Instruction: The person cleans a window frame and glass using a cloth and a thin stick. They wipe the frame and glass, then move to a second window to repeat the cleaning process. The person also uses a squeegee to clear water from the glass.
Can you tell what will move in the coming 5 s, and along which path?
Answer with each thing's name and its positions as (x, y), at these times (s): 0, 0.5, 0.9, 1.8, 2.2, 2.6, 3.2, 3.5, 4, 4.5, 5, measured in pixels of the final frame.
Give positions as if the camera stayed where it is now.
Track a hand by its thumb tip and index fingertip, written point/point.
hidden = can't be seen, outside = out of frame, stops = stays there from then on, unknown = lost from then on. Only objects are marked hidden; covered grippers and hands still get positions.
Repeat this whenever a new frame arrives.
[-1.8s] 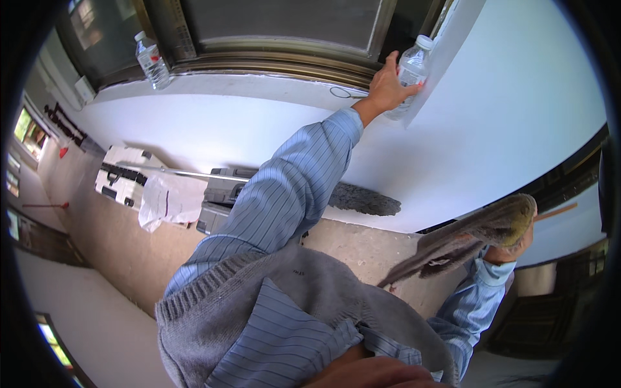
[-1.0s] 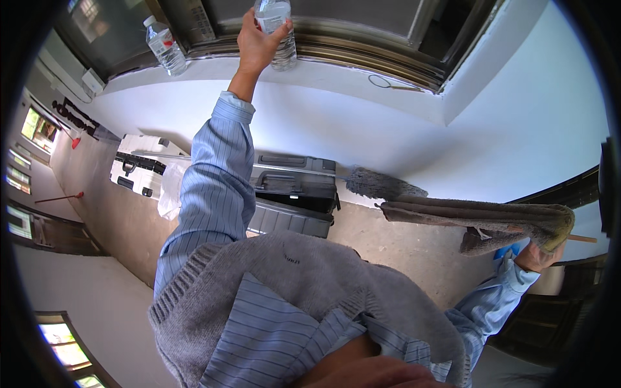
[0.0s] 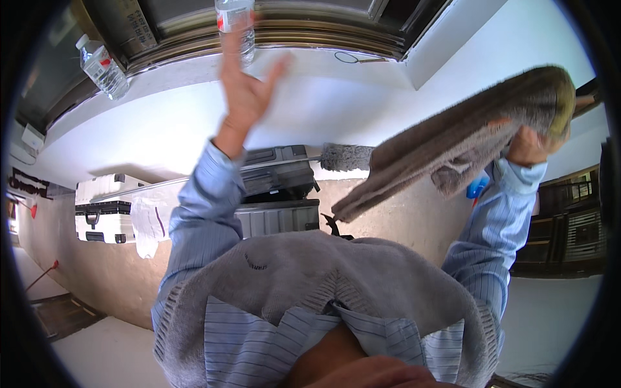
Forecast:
gray-brown cloth: (466, 134) (382, 90) (346, 68) (353, 68) (379, 61) (433, 61) (384, 92) (381, 81) (390, 87) (380, 83) (383, 86)
thin wooden stick: (576, 103) (511, 76) (468, 115) (424, 114) (440, 107) (517, 92) (419, 79) (421, 75) (414, 79) (400, 83) (409, 78)
left hand: (294, 61)/(257, 21) (311, 79)/(333, 75) (297, 29)/(325, 22) (351, 26)/(362, 26) (385, 77)/(366, 35) (377, 144)/(378, 123) (382, 91)/(392, 69) (374, 86)/(383, 63) (387, 89)/(389, 69) (379, 89)/(383, 70) (379, 90)/(384, 72)
right hand: (538, 104)/(548, 77) (508, 60)/(491, 52) (462, 101)/(450, 89) (424, 107)/(407, 98) (431, 57)/(429, 38) (515, 42)/(514, 25) (409, 56)/(409, 49) (404, 51)/(403, 48) (408, 56)/(407, 52) (388, 55)/(386, 49) (399, 53)/(397, 48)

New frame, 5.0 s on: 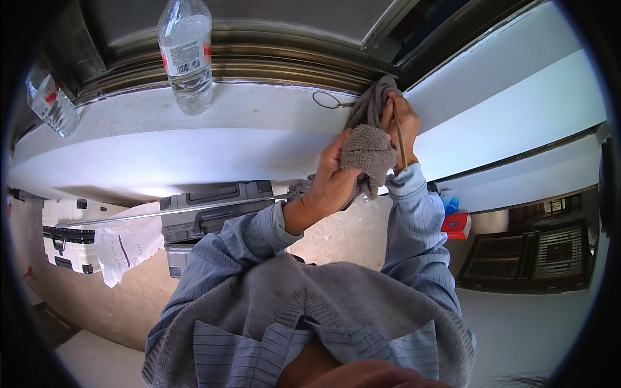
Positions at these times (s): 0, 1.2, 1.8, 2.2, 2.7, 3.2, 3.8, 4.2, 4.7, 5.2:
gray-brown cloth: (369, 145) (337, 141) (344, 153) (341, 152) (339, 156) (346, 148) (343, 145) (340, 152) (354, 136) (347, 129)
thin wooden stick: (399, 132) (365, 148) (408, 157) (394, 147) (377, 135) (405, 103) (416, 93) (409, 161) (455, 164) (439, 174)
left hand: (364, 159)/(375, 136) (333, 154)/(340, 128) (338, 158)/(349, 133) (331, 159)/(342, 135) (331, 154)/(344, 128) (333, 148)/(345, 120) (325, 140)/(349, 121) (326, 152)/(342, 126) (358, 101)/(362, 92) (336, 69)/(363, 78)
right hand: (392, 101)/(390, 94) (347, 100)/(345, 87) (403, 124)/(402, 117) (392, 123)/(392, 115) (381, 120)/(383, 112) (395, 89)/(396, 93) (387, 81)/(382, 84) (402, 120)/(399, 115) (439, 117)/(425, 104) (433, 148)/(413, 139)

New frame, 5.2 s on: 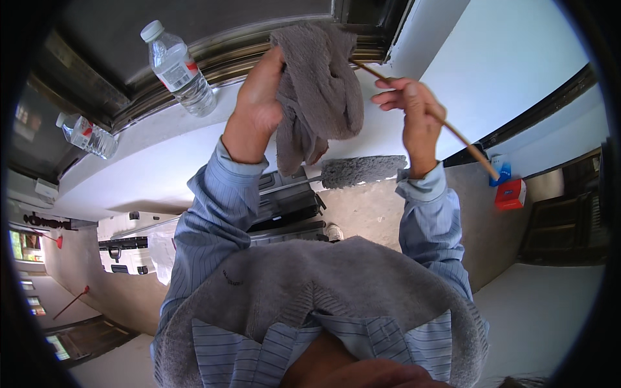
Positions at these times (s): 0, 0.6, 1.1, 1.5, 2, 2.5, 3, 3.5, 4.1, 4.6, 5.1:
gray-brown cloth: (315, 89) (334, 112) (353, 134) (349, 113) (311, 120) (294, 121) (366, 105) (341, 80) (358, 81) (344, 79) (342, 82)
thin wooden stick: (432, 112) (439, 132) (411, 146) (393, 104) (355, 107) (331, 85) (420, 87) (385, 8) (388, 19) (392, 11) (411, 23)
left hand: (285, 43)/(313, 41) (308, 68)/(330, 66) (329, 103)/(351, 105) (324, 73)/(345, 70) (281, 101)/(303, 92) (262, 109)/(281, 97) (339, 71)/(359, 67) (300, 47)/(325, 38) (321, 52)/(343, 48) (303, 51)/(328, 42) (298, 54)/(325, 47)
right hand: (412, 84)/(391, 83) (431, 113)/(414, 112) (400, 103)/(397, 95) (386, 72)/(383, 66) (324, 82)/(313, 73) (285, 75)/(279, 71) (391, 51)/(387, 48) (368, 29)/(374, 34) (373, 34)/(380, 37) (379, 21)/(385, 23) (386, 31)/(387, 35)

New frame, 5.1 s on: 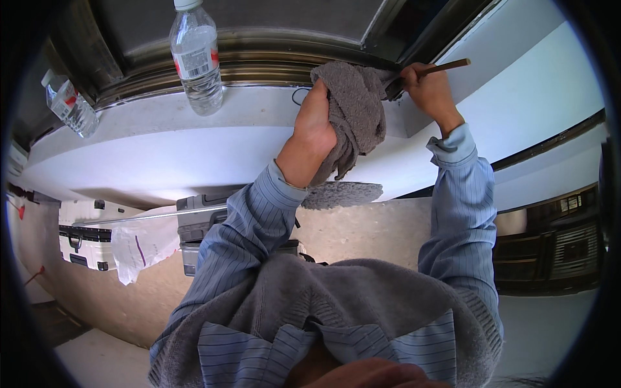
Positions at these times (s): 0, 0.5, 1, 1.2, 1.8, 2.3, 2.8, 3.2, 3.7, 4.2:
gray-brown cloth: (355, 112) (349, 118) (325, 136) (316, 128) (278, 114) (288, 109) (304, 123) (283, 117) (313, 86) (351, 66)
thin wooden stick: (432, 70) (406, 86) (384, 100) (387, 91) (293, 38) (336, 44) (402, 60) (352, 73) (441, 126) (436, 132)
left hand: (325, 74)/(351, 73) (320, 81)/(347, 79) (301, 113)/(320, 104) (293, 109)/(309, 99) (252, 97)/(260, 83) (269, 100)/(281, 85) (270, 97)/(292, 89) (245, 93)/(271, 82) (293, 25)/(318, 24) (357, 10)/(366, 19)
right hand: (407, 71)/(405, 74) (391, 83)/(391, 87) (335, 83)/(329, 85) (336, 65)/(325, 66) (240, 54)/(234, 60) (278, 52)/(274, 58) (360, 61)/(353, 67) (302, 64)/(297, 67) (418, 88)/(413, 79) (418, 92)/(418, 86)

